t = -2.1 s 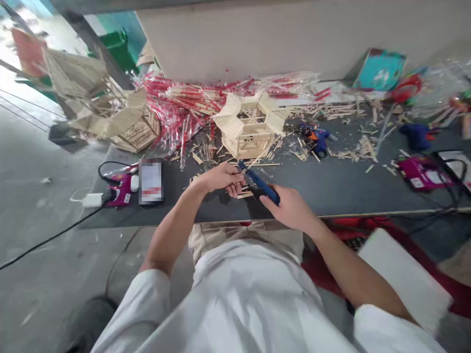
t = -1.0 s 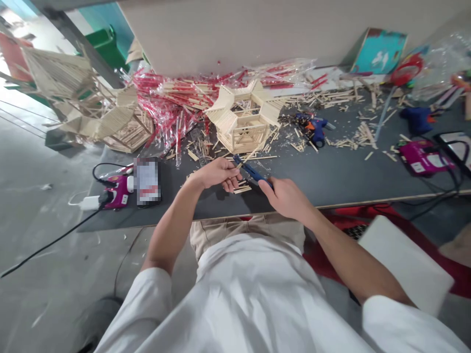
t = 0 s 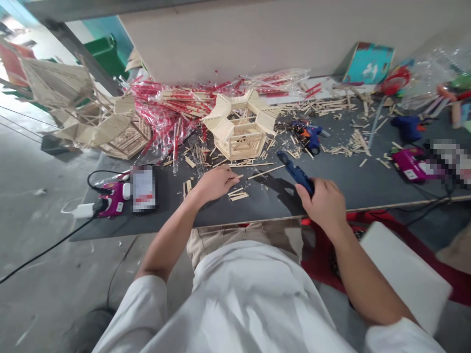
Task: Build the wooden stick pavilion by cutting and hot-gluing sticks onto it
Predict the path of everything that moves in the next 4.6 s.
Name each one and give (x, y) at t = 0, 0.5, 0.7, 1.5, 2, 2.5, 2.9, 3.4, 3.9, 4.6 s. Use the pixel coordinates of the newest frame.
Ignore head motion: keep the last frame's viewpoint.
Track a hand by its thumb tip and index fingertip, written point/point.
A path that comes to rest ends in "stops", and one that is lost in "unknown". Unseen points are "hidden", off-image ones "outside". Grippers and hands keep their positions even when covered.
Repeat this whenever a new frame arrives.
blue-handled cutting shears: (298, 175) (324, 172) (323, 172) stops
thin wooden stick: (266, 172) (266, 172) (266, 172) (254, 174) (249, 166) (244, 158) (240, 151) (238, 151) (235, 153) (239, 159)
short wooden stick piece: (240, 177) (241, 180) (242, 181) (234, 166) stops
left hand: (239, 179)/(240, 180) (239, 179)/(238, 183) (241, 181)/(241, 185) (240, 168)/(239, 167) (238, 171)/(238, 173) (238, 172)/(237, 173) (241, 171)/(238, 173) (240, 172)/(237, 174) (238, 168)/(237, 171) (239, 172)/(236, 176)
right hand: (298, 186)/(307, 183) (321, 180)/(345, 173) (321, 181)/(347, 172) (260, 171)/(260, 174) (244, 164)/(242, 167) (237, 158)/(234, 163) (261, 153)/(256, 161) (260, 159)/(255, 165) (250, 166)/(239, 169) (236, 167)/(239, 170)

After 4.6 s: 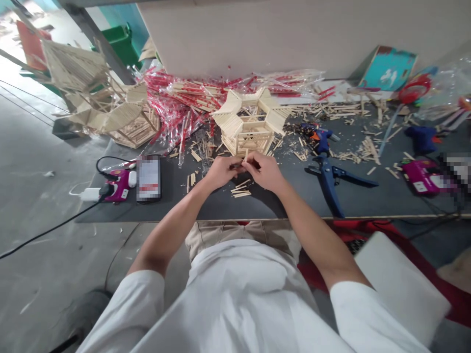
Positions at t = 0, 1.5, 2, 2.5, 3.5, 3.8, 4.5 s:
blue-handled cutting shears: (329, 175) (329, 175) (329, 175) (329, 175) (312, 179) (268, 181) (260, 177)
thin wooden stick: (246, 156) (248, 157) (258, 146) (254, 147) (256, 155) stops
left hand: (244, 169)/(241, 173) (249, 171)/(242, 174) (251, 168)/(254, 171) (252, 171)/(248, 174) (252, 175)/(248, 180) (251, 176)/(247, 179) (247, 177)/(242, 183)
right hand: (242, 164)/(244, 167) (243, 169)/(247, 170) (245, 163)/(254, 164) (247, 163)/(249, 163) (313, 186)/(312, 185) (268, 190)/(276, 194) (255, 184)/(271, 194)

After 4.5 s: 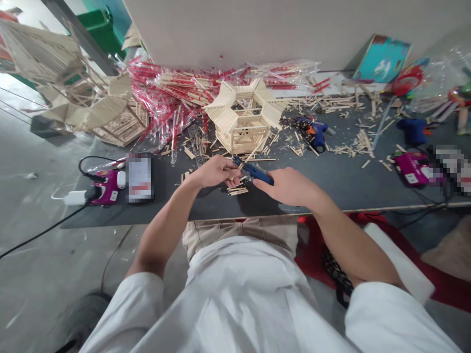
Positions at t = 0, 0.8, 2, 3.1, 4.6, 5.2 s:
blue-handled cutting shears: (258, 174) (258, 176) (320, 168) (322, 164) stops
thin wooden stick: (252, 154) (252, 154) (265, 159) (254, 159) (242, 159) (243, 159)
left hand: (244, 174)/(240, 181) (243, 175)/(240, 180) (244, 174)/(242, 181) (243, 166)/(245, 165) (241, 167)/(238, 171) (243, 167)/(241, 170)
right hand: (253, 181)/(269, 191) (250, 183)/(266, 189) (311, 173)/(330, 161) (266, 160)/(263, 160) (240, 164)/(241, 164) (241, 162)/(244, 163)

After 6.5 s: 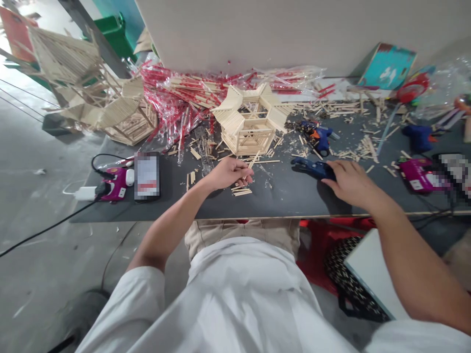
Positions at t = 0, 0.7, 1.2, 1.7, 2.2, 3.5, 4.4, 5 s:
blue-handled cutting shears: (318, 170) (275, 172) (265, 170) (263, 171) (261, 171) (259, 169) (263, 168) (299, 167)
short wooden stick piece: (247, 170) (246, 165) (245, 166) (245, 167) (245, 166) (243, 168) (245, 165) (241, 160)
left hand: (255, 173)/(250, 179) (253, 169)/(249, 175) (250, 173)/(247, 178) (250, 174)/(245, 179) (252, 174)/(246, 176) (250, 174)/(246, 178) (251, 172)/(246, 177) (249, 157)/(244, 160)
right hand: (323, 178)/(325, 162) (273, 183)/(284, 188) (265, 181)/(275, 185) (257, 172)/(273, 186) (259, 171)/(272, 187) (257, 169)/(269, 186) (261, 172)/(272, 184) (297, 170)/(311, 175)

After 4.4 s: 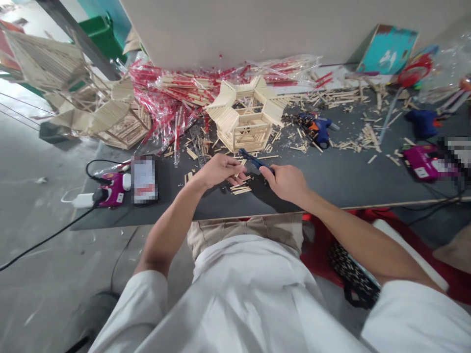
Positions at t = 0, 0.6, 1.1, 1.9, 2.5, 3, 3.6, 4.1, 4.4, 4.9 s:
blue-handled cutting shears: (261, 165) (299, 161) (317, 160) stops
thin wooden stick: (263, 157) (263, 157) (263, 157) (263, 157) (250, 158) (253, 158) (255, 157) (255, 155) (252, 149) (269, 139)
left hand: (249, 169)/(245, 175) (246, 154)/(242, 157) (242, 170)/(242, 171) (237, 163)/(239, 163) (232, 153)/(234, 152) (238, 160)/(239, 160) (239, 160)/(241, 160) (238, 155)/(240, 154) (222, 140)/(226, 140) (240, 151)/(243, 152)
right hand: (260, 168)/(272, 180) (298, 164)/(312, 168) (314, 166)/(336, 160) (257, 160)/(254, 161) (260, 160)/(261, 161) (261, 161)/(262, 161) (263, 160)/(263, 161) (264, 160)/(261, 159) (265, 155)/(262, 156) (259, 158)/(261, 160)

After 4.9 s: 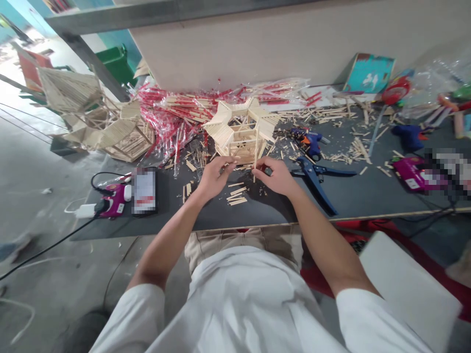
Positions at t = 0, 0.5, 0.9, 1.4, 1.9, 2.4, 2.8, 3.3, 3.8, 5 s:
thin wooden stick: (256, 155) (254, 159) (247, 152) (248, 152) (261, 146) (262, 151) (269, 150) (274, 150) (273, 151) (253, 151)
left hand: (235, 164)/(238, 164) (240, 173)/(242, 173) (240, 176)/(241, 175) (238, 178)/(242, 171) (153, 191)/(135, 188) (162, 197)/(125, 193) (163, 198)/(127, 194) (163, 188)/(126, 186) (163, 188)/(128, 186) (242, 177)/(242, 171)
right hand: (253, 170)/(255, 172) (245, 170)/(245, 171) (241, 171)/(241, 172) (242, 175)/(244, 176) (248, 172)/(248, 175) (249, 172)/(249, 175) (250, 171)/(252, 174) (251, 171)/(252, 174) (251, 171)/(253, 174) (242, 175)/(247, 177)

